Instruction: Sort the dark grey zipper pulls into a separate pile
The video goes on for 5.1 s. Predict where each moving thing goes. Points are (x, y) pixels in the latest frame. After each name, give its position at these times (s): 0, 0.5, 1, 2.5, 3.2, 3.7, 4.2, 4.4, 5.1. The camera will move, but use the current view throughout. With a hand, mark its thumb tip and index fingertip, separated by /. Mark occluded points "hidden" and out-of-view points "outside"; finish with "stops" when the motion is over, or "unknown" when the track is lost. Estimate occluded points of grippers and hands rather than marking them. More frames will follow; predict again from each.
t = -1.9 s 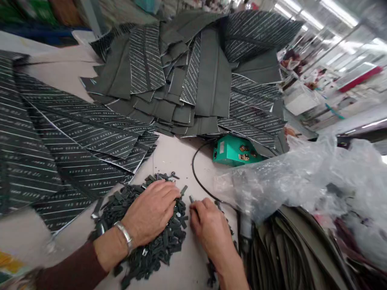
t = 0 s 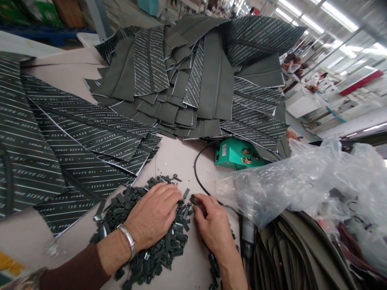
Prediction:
dark grey zipper pull: hidden hidden hidden (185, 217) (212, 212) hidden hidden hidden hidden
dark grey zipper pull: hidden hidden hidden hidden hidden (180, 216) (183, 217) (192, 214) (204, 206)
right hand: (199, 208)/(193, 200) (198, 206)/(193, 205) (195, 200)/(190, 193) (189, 225)/(179, 218) (211, 217)/(208, 207) (186, 225)/(176, 216) (189, 218)/(183, 219) (195, 217)/(191, 220) (201, 216)/(195, 213)

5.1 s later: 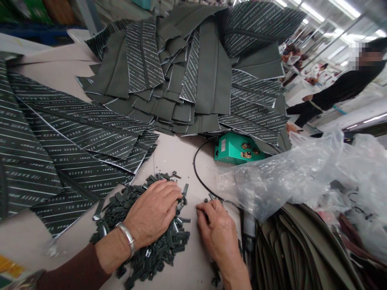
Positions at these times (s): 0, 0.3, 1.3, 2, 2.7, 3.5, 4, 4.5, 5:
dark grey zipper pull: (186, 188) (186, 188) (190, 202) hidden hidden hidden hidden hidden hidden
dark grey zipper pull: hidden hidden hidden (187, 235) (201, 248) hidden hidden hidden hidden
dark grey zipper pull: hidden hidden hidden hidden hidden (179, 252) (207, 245) hidden hidden
dark grey zipper pull: hidden hidden hidden hidden hidden hidden hidden (172, 266) (206, 259)
left hand: (175, 201)/(183, 199) (175, 200)/(181, 200) (176, 201)/(177, 203) (186, 241)/(190, 231) (175, 237)/(181, 234) stops
right hand: (202, 212)/(196, 209) (192, 208)/(184, 193) (194, 206)/(191, 204) (192, 243)/(186, 236) (212, 258)/(201, 255) (186, 257)/(184, 262) (217, 257)/(213, 251) (177, 270)/(171, 266) (212, 266)/(208, 264)

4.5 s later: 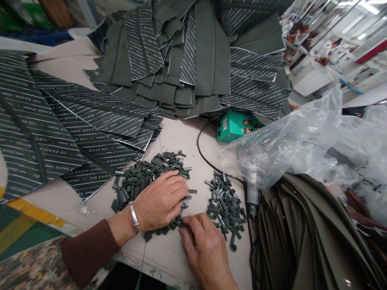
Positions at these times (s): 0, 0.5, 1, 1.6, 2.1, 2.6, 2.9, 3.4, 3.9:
dark grey zipper pull: (182, 225) (211, 219) hidden hidden hidden hidden hidden hidden hidden
dark grey zipper pull: hidden hidden hidden (178, 230) (185, 235) (185, 234) hidden hidden hidden
left hand: (181, 200)/(187, 198) (182, 200)/(188, 198) (176, 194)/(184, 192) stops
right hand: (187, 228)/(181, 225) (217, 224)/(213, 223) (171, 230)/(182, 215) (180, 233)/(184, 233) (186, 238)/(194, 247) (187, 240)/(183, 221) (195, 236)/(195, 237) (184, 210)/(185, 205) (194, 209)/(184, 204)

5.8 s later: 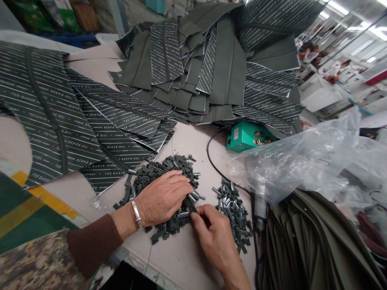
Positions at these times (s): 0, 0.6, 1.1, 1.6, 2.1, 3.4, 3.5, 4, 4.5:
dark grey zipper pull: (191, 207) (217, 211) hidden hidden hidden hidden hidden hidden hidden
dark grey zipper pull: hidden (192, 229) (189, 230) (186, 231) (201, 238) hidden hidden hidden hidden
dark grey zipper pull: hidden hidden hidden hidden hidden hidden hidden (199, 196) (194, 205)
right hand: (196, 214)/(196, 224) (219, 218)/(218, 231) (193, 218)/(187, 210) (195, 232)/(190, 238) (209, 235)/(204, 227) (205, 203)/(206, 216) (210, 205)/(209, 217) (205, 207)/(203, 196) (202, 210)/(197, 208)

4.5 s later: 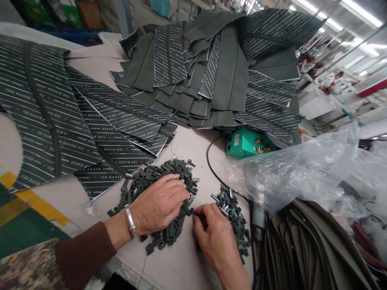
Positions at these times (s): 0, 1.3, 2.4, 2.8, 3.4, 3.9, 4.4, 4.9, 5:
dark grey zipper pull: hidden hidden hidden hidden hidden (180, 227) (190, 227) hidden hidden
right hand: (200, 218)/(195, 215) (192, 220)/(184, 215) (195, 217)/(190, 219) (189, 243)/(187, 235) (193, 237)/(186, 236) (189, 234)/(182, 228) (202, 230)/(197, 234) (168, 249)/(169, 234) (169, 248)/(171, 236)

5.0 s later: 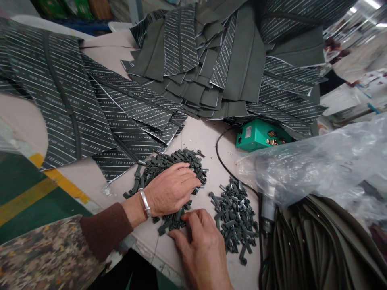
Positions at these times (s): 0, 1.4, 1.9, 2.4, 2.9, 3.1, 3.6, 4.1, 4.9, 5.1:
dark grey zipper pull: hidden hidden (179, 223) (198, 229) hidden hidden hidden hidden hidden hidden
dark grey zipper pull: hidden hidden hidden hidden (168, 232) (181, 224) (217, 211) hidden hidden hidden
dark grey zipper pull: hidden hidden hidden hidden hidden hidden hidden (204, 175) (205, 173) (211, 178)
left hand: (192, 189)/(199, 188) (192, 190)/(199, 189) (191, 189)/(199, 188) (191, 191)/(198, 189) (191, 190)/(198, 189) (191, 191)/(198, 189) (192, 191)/(197, 193) (191, 197)/(190, 200) stops
right hand: (179, 232)/(182, 220) (185, 238)/(185, 223) (185, 228)/(176, 226) (195, 239)/(197, 229) (167, 235)/(165, 237) (180, 238)/(173, 235) (219, 220)/(216, 215) (209, 184)/(204, 171) (214, 176)/(208, 173) (217, 177)/(210, 176)

